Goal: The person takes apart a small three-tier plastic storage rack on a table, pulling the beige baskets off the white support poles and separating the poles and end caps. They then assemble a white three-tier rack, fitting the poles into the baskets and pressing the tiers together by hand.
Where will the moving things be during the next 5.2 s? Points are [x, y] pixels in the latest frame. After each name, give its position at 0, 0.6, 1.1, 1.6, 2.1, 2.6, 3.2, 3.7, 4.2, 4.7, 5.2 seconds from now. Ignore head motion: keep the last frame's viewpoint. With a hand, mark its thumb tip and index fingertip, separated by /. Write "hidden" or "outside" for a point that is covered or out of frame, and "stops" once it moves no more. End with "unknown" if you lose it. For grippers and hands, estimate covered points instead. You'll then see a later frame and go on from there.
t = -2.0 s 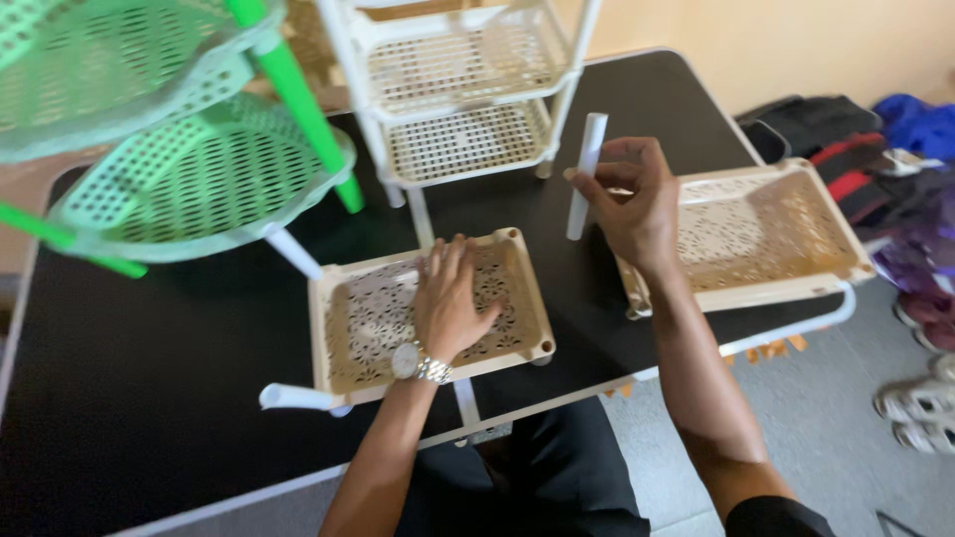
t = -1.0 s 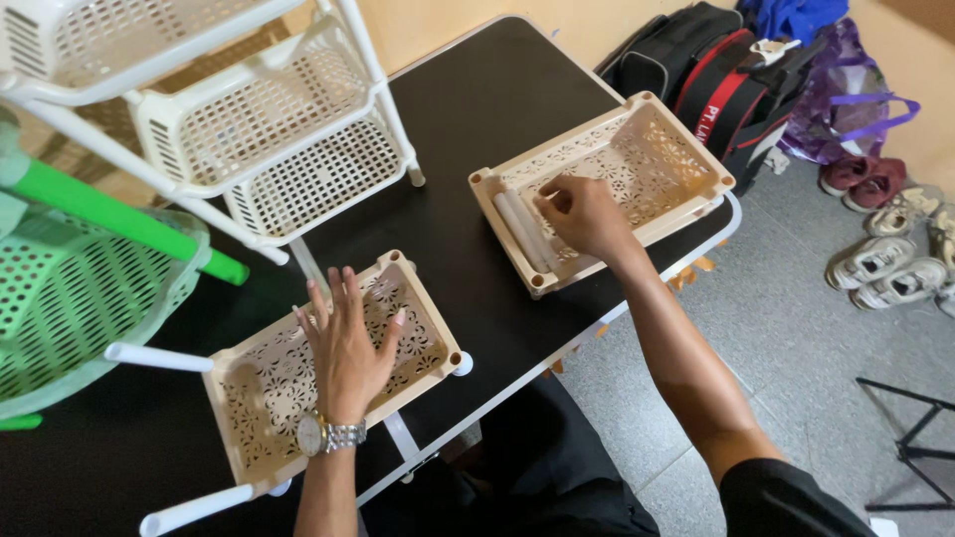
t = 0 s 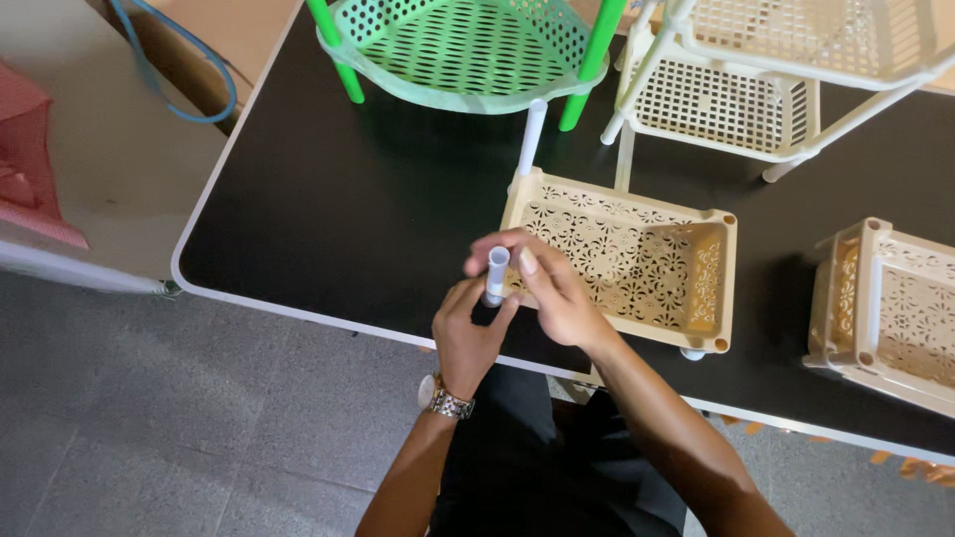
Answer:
beige floral basket: [619, 261] [619, 249] [618, 250] [610, 246] [639, 250] [646, 258] [641, 261] [636, 257] [641, 261] [628, 266] [607, 258]
white support pole: [497, 276] [502, 275] [498, 276] [699, 236] [934, 298] [891, 289] [881, 288] stops
white support pole: [531, 137] [531, 137] [531, 137] [531, 137] [531, 137] [531, 137] [531, 137] [536, 153] [544, 145] [725, 128] [926, 291]
left hand: [516, 295]/[493, 274] [518, 297]/[504, 281] [515, 298]/[499, 280] [510, 291]/[495, 281] [519, 291]/[498, 255] [522, 300]/[501, 262] [540, 221]/[508, 158] [533, 212]/[526, 166] [536, 213]/[530, 171] [529, 215]/[526, 171] [525, 211]/[518, 167]
right hand: [528, 256]/[485, 254] [506, 273]/[512, 279] [487, 285]/[490, 265] [693, 234]/[721, 207] [924, 276]/outside [930, 283]/[925, 276] [572, 167]/[580, 135] [564, 107]/[535, 156] [525, 167]/[554, 140] [715, 154]/[746, 118] [917, 287]/[938, 297]

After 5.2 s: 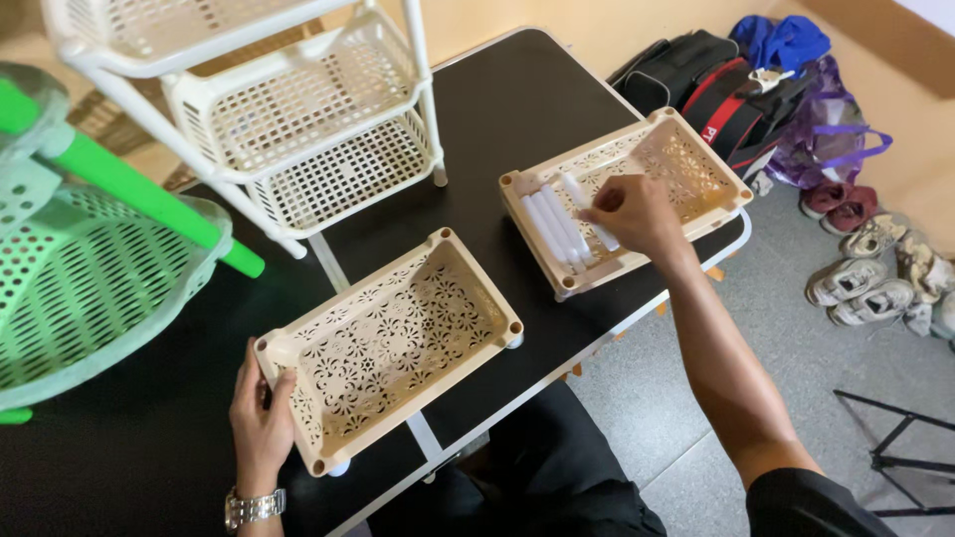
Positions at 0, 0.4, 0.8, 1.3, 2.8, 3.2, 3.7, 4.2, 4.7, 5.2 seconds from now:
beige floral basket: [391, 349] [391, 346] [394, 335] [368, 331] [382, 349] [385, 346] [385, 351] [385, 351] [393, 352] [399, 353]
white support pole: [589, 210] [577, 228] stops
white flared end cap: hidden hidden hidden [504, 311] [498, 334] [497, 307] [470, 249] [447, 241] [393, 258] hidden
white flared end cap: [515, 342] [515, 342] [510, 341] [474, 210] [424, 242] [424, 242] [423, 248] [422, 246] [365, 291] hidden
white flared end cap: [339, 468] [339, 468] [335, 463] [210, 442] [234, 354] [234, 354] [234, 354] [234, 354] [234, 354] [247, 350]
white flared end cap: hidden hidden hidden [322, 490] [295, 483] stops
left hand: [289, 374]/[256, 340] [248, 406]/[240, 376] [309, 435]/[276, 384] [237, 436]/[248, 400] [296, 380]/[277, 382] [295, 381]/[274, 380] [290, 386]/[273, 385] [287, 384]/[270, 386] [292, 385]/[273, 385] [279, 390]/[284, 381]
right hand: [582, 213]/[599, 208] [555, 268]/[558, 247] [487, 308]/[491, 280] [514, 275]/[476, 252] [493, 355]/[485, 312] [491, 322]/[490, 286] [427, 262]/[455, 238] [414, 248]/[421, 228] [363, 266]/[375, 272] [235, 359]/[251, 318]

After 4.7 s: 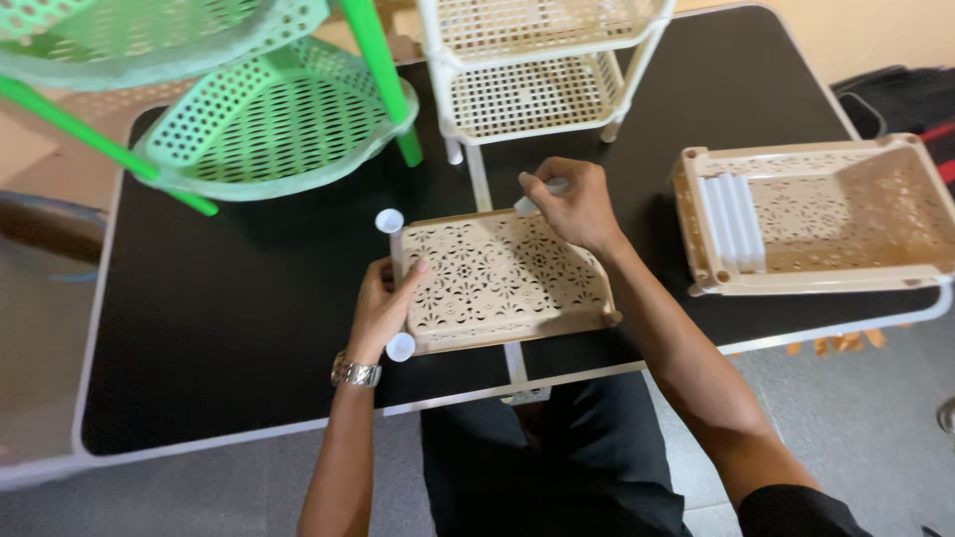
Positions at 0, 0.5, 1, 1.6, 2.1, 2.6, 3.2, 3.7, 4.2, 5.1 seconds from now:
beige floral basket: [504, 279] [504, 284] [505, 282] [510, 284] [512, 277] [512, 278] [505, 280] [518, 230] [530, 228] [511, 272]
white flared end cap: [389, 222] [399, 223] [395, 225] [421, 283] hidden hidden hidden hidden hidden hidden
white flared end cap: [400, 348] [400, 348] [400, 348] [400, 348] [410, 350] [404, 353] [566, 209] [627, 185] [637, 222] hidden
left hand: [425, 267]/[401, 264] [409, 269]/[409, 265] [413, 271]/[409, 267] [416, 272]/[411, 268] [416, 272]/[413, 268] [416, 271]/[415, 268] [411, 275]/[407, 263] [423, 278]/[389, 224] [437, 282]/[403, 233] [421, 313]/[425, 297]
right hand: [528, 183]/[533, 194] [394, 225]/[413, 195] [392, 242]/[404, 222] [420, 278]/[431, 264] [413, 381]/[416, 336] [419, 360]/[398, 338] [573, 212]/[575, 202] [654, 190]/[646, 187] [662, 231]/[653, 219] [562, 267]/[568, 231]

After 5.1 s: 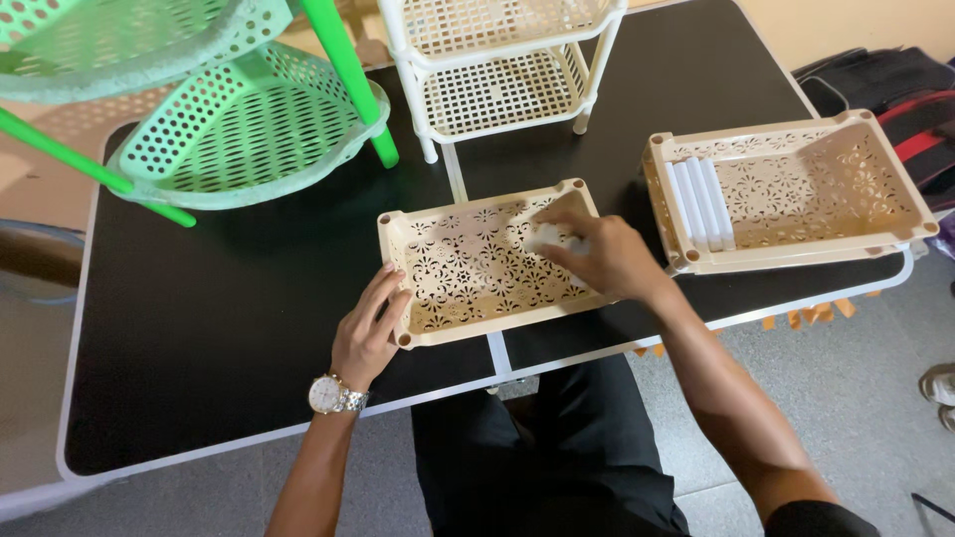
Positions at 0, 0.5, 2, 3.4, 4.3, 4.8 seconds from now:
beige floral basket: [492, 264] [493, 266] [511, 248] [841, 176] [818, 157] [778, 70]
stack of beige baskets: [788, 194] [788, 194] [788, 194] [788, 194] [781, 236] [767, 149]
left hand: [406, 309]/[408, 292] [405, 318]/[407, 292] [397, 282]/[401, 268] [695, 182]/[683, 185] [677, 198]/[673, 195] [664, 113]/[661, 116]
right hand: [539, 254]/[544, 219] [527, 269]/[526, 229] [617, 217]/[624, 217] [952, 167]/outside outside/[896, 169] [928, 33]/[847, 86]

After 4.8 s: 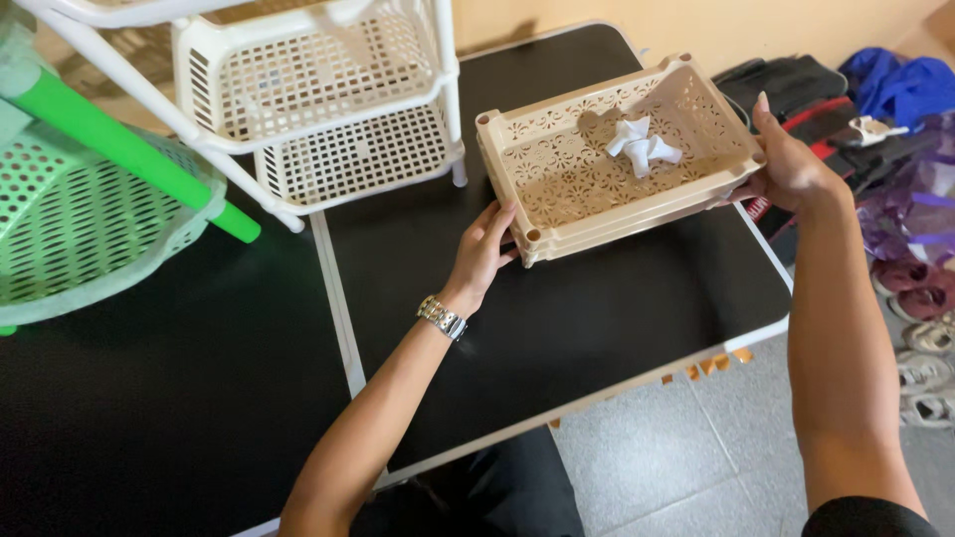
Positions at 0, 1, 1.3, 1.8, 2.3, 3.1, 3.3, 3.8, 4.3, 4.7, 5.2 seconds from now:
beige floral basket: [619, 152] [550, 46] [550, 41] [559, 76] stops
stack of beige baskets: [633, 219] [566, 109] [561, 105] [572, 144] stops
white three-tier rack: [313, 78] [313, 78] [313, 78] [313, 78] [313, 94] [309, 188] [296, 211] [281, 258] [253, 285] [261, 285] [266, 285]
left hand: [509, 205]/[519, 196] [472, 106]/[456, 96] [474, 122]/[449, 122] [260, 189]/[188, 170] [229, 172]/[176, 129] [215, 307]/[173, 264] [199, 336]/[154, 293] [164, 396]/[104, 351] outside outside outside
right hand: [764, 101]/[706, 146] outside/[633, 37] outside/[655, 32] [537, 87]/[550, 55] [425, 109]/[440, 80] [440, 225]/[452, 178] [432, 246]/[443, 199] [424, 297]/[440, 247] [442, 204]/[445, 173] [433, 204]/[440, 164] [430, 197]/[428, 140]

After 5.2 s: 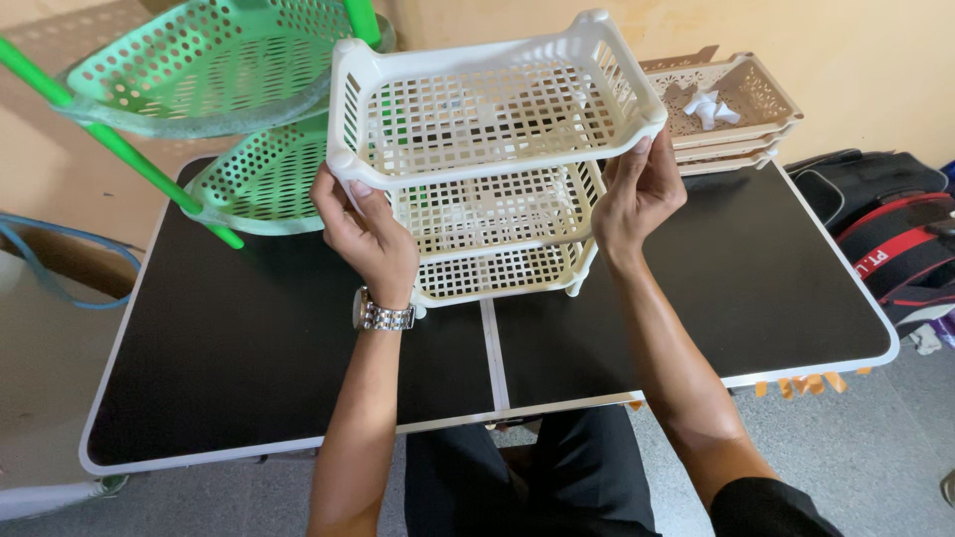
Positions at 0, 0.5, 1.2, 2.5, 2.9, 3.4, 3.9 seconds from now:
left hand: [358, 180]/[340, 155] [356, 181]/[338, 156] [355, 174]/[337, 151] [339, 84]/[358, 70] [335, 68]/[362, 64] [344, 72]/[369, 67] [348, 75]/[371, 68]

